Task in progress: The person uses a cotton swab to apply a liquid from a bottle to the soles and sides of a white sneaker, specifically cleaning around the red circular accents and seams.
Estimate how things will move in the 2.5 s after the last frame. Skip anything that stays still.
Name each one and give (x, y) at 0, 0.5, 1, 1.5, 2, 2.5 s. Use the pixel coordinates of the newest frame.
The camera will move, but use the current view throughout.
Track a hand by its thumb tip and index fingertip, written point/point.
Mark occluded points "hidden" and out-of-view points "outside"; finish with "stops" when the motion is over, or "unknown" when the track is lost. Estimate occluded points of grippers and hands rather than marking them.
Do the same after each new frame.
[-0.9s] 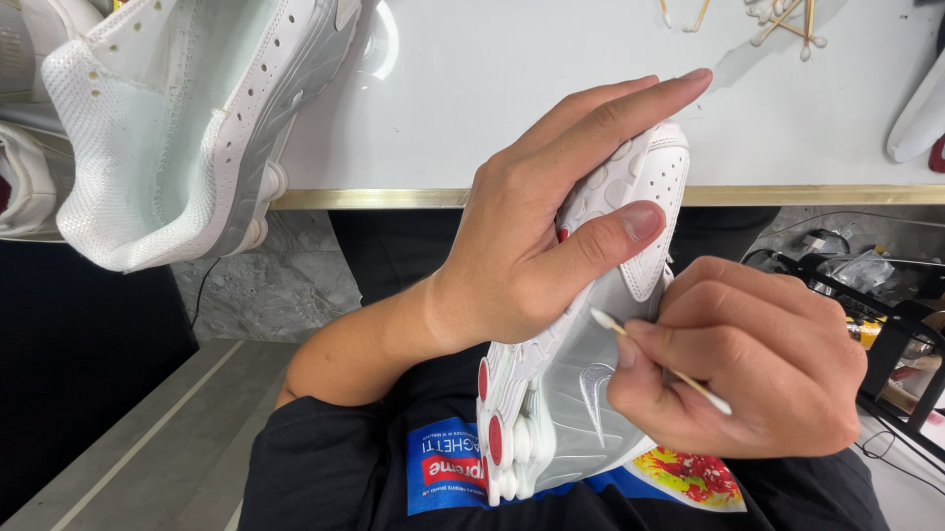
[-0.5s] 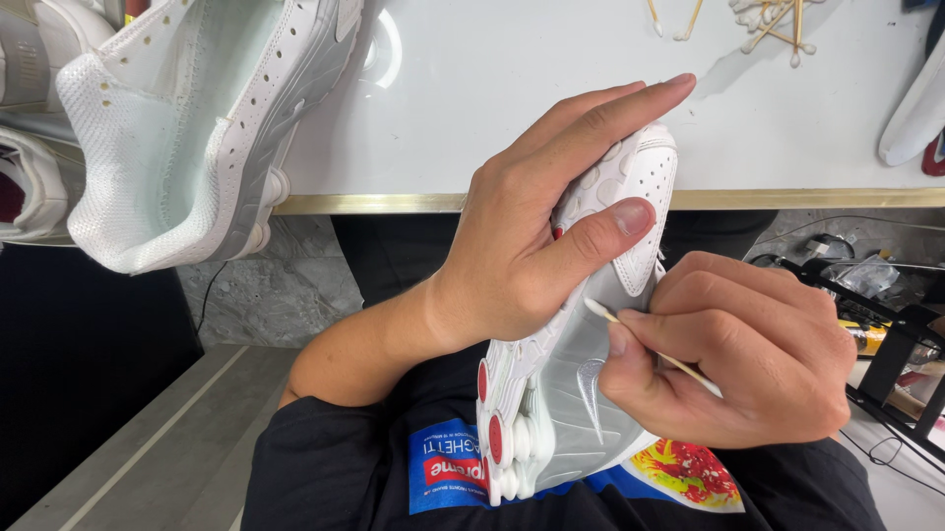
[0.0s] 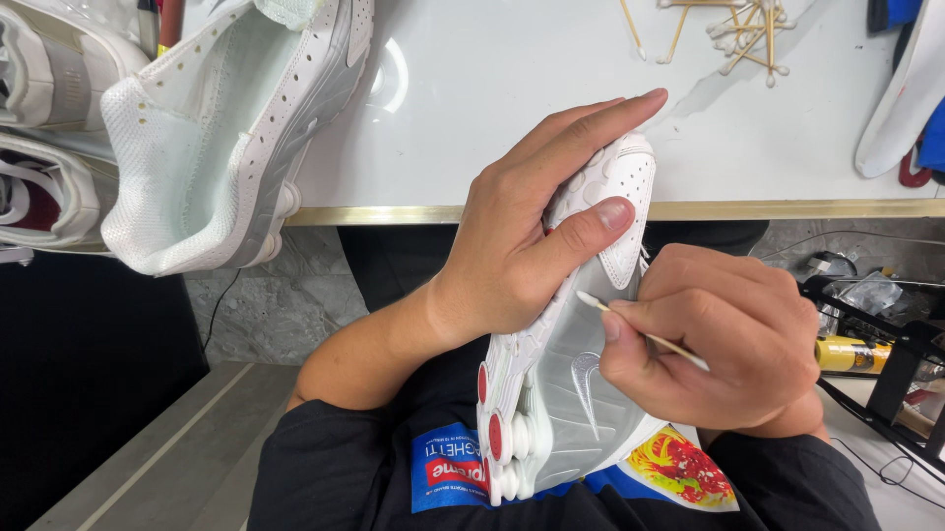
white and grey sneaker with red accents: (570, 336) (570, 345) (565, 343) (563, 344) (571, 357) (576, 370)
wooden cotton swab: (644, 330) (623, 349) (621, 343) (624, 345) (624, 337) (651, 338)
left hand: (617, 219)/(637, 119) (625, 219)/(644, 116) (625, 215)/(640, 116) (618, 209)/(631, 112) (615, 204)/(632, 102) (620, 203)/(647, 82)
right hand: (608, 302)/(639, 315) (597, 323)/(628, 336) (599, 322)/(631, 336) (602, 325)/(626, 331) (602, 323)/(615, 331) (625, 318)/(627, 320)

